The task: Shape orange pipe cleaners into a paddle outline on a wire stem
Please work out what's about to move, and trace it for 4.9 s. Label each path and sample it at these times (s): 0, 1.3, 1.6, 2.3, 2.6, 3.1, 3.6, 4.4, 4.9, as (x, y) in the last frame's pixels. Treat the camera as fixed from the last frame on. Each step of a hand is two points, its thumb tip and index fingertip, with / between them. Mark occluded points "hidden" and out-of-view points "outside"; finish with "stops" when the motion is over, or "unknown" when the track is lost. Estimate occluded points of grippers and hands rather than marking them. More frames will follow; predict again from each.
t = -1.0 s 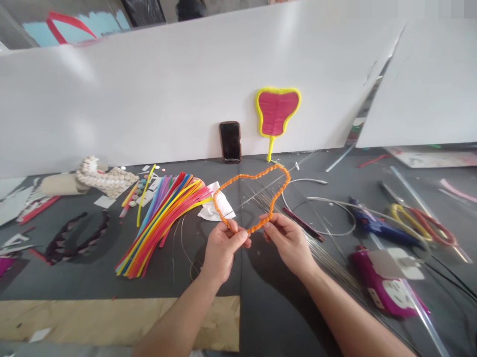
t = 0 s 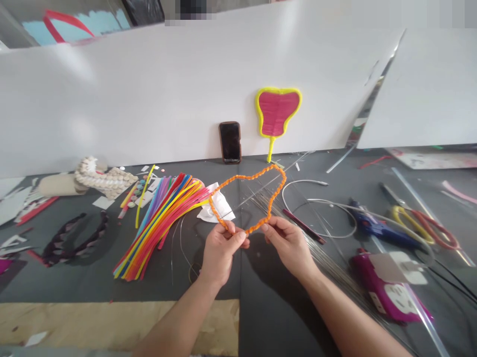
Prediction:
orange pipe cleaner loop on a wire stem: (247, 199) (248, 197) (251, 199) (254, 203) (253, 202) (248, 201) (254, 208) (242, 196) (243, 215)
left hand: (245, 231)/(234, 231) (245, 233)/(233, 231) (248, 237)/(236, 236) (253, 241)/(240, 242) (250, 238)/(237, 236) (246, 237)/(235, 239) (246, 240)/(242, 249) (240, 232)/(231, 233) (221, 242)/(227, 221)
right hand: (262, 225)/(259, 228) (267, 231)/(263, 228) (268, 229)/(268, 229) (270, 224)/(269, 213) (270, 227)/(271, 221) (264, 226)/(263, 217) (265, 224)/(265, 217) (268, 223)/(265, 213) (294, 214)/(289, 197)

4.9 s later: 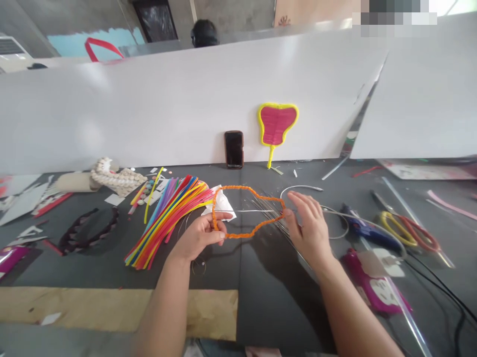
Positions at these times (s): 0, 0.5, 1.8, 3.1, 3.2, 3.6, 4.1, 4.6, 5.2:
orange pipe cleaner loop on a wire stem: (244, 211) (242, 203) (225, 237) (240, 207) (241, 206) (240, 209) (238, 212) (236, 213) (229, 224)
left hand: (225, 234)/(230, 217) (219, 225)/(224, 207) (213, 220)/(220, 213) (221, 212)/(222, 211) (221, 212)/(222, 212) (219, 212)/(220, 216) (217, 213)/(221, 215) (218, 216)/(219, 218) (218, 221)/(221, 222)
right hand: (289, 212)/(285, 197) (282, 213)/(278, 205) (248, 247)/(248, 259) (242, 246)/(246, 240) (241, 246)/(245, 239) (240, 249)/(244, 242) (240, 246)/(243, 241) (239, 249)/(242, 243) (240, 251)/(238, 250)

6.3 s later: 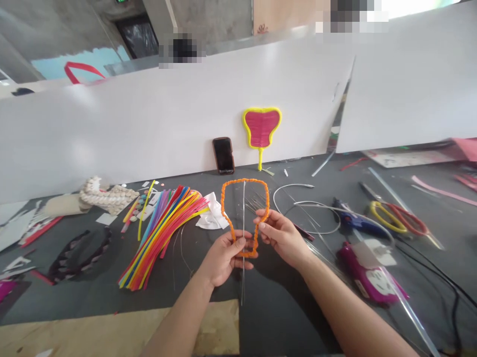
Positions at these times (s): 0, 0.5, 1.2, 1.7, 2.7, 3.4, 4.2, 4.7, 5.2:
orange pipe cleaner loop on a wire stem: (244, 214) (246, 217) (243, 215) (246, 216) (246, 214) (247, 219) (245, 221) (256, 231) (258, 233)
left hand: (248, 239)/(250, 236) (257, 251)/(252, 241) (253, 249)/(249, 237) (258, 251)/(253, 240) (256, 245)/(252, 240) (235, 229)/(239, 223) (223, 223)/(226, 227) (233, 229)/(237, 235) (238, 235)/(240, 238)
right hand: (260, 222)/(258, 215) (260, 221)/(260, 220) (267, 222)/(255, 214) (264, 224)/(256, 222) (255, 226)/(254, 225) (262, 219)/(260, 222) (262, 222)/(256, 222) (245, 240)/(240, 247) (247, 240)/(247, 251)

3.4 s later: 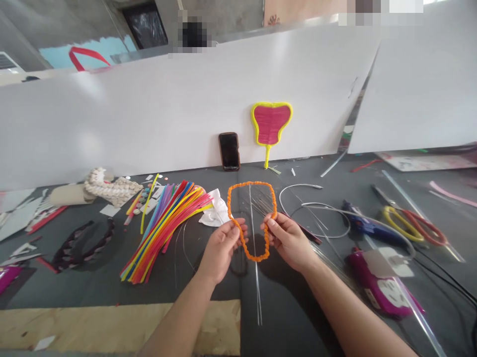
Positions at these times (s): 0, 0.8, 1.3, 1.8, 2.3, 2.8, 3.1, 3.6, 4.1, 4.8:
orange pipe cleaner loop on a wire stem: (253, 218) (251, 221) (261, 231) (264, 234) (238, 218) (245, 230) (244, 230) (241, 228) (243, 230) (248, 237)
left hand: (240, 228)/(244, 222) (227, 221)/(230, 226) (238, 228)/(241, 235) (243, 235)/(244, 237) (231, 226)/(231, 226) unknown
right hand: (269, 219)/(266, 222) (269, 222)/(262, 222) (251, 240)/(244, 247) (253, 240)/(251, 251) (264, 223)/(259, 217) (253, 243)/(248, 246) (253, 245)/(248, 250) (255, 245)/(250, 251) (265, 232)/(262, 221) (262, 224)/(262, 220)

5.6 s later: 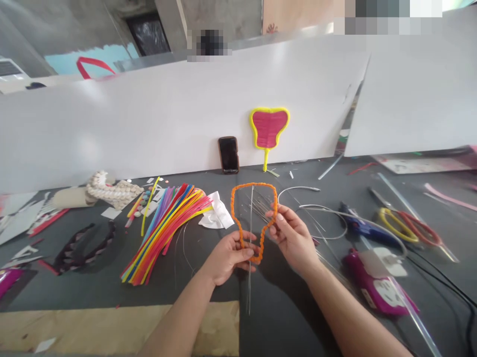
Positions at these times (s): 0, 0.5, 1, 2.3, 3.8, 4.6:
orange pipe cleaner loop on a wire stem: (252, 218) (247, 214) (242, 210) (247, 211) (248, 230) (255, 231)
left hand: (257, 251)/(256, 239) (254, 243)/(251, 234) (254, 246)/(249, 233) (259, 248)/(252, 238) (236, 229)/(237, 231) (235, 224)/(241, 229)
right hand: (277, 215)/(274, 209) (265, 223)/(262, 219) (270, 223)/(263, 210) (281, 213)/(278, 203) (250, 241)/(243, 244) (248, 250)/(243, 243)

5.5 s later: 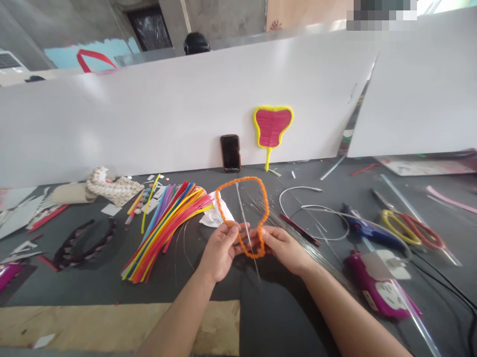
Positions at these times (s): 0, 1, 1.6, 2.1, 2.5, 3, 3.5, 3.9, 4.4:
orange pipe cleaner loop on a wire stem: (244, 214) (253, 213) (249, 212) (253, 214) (253, 214) (247, 212) (251, 213) (248, 216) (250, 227)
left hand: (240, 228)/(240, 229) (261, 248)/(253, 239) (261, 246)/(249, 243) (262, 244)/(253, 245) (263, 244)/(253, 245) (262, 244)/(251, 245) (263, 244)/(256, 245) (267, 254)/(254, 247) (264, 249)/(260, 242)
right hand: (259, 231)/(249, 236) (272, 218)/(267, 222) (273, 222)/(266, 212) (276, 224)/(260, 224) (276, 223)/(262, 222) (270, 217)/(261, 224) (268, 222)/(264, 224) (271, 218)/(268, 213) (273, 216)/(269, 221)

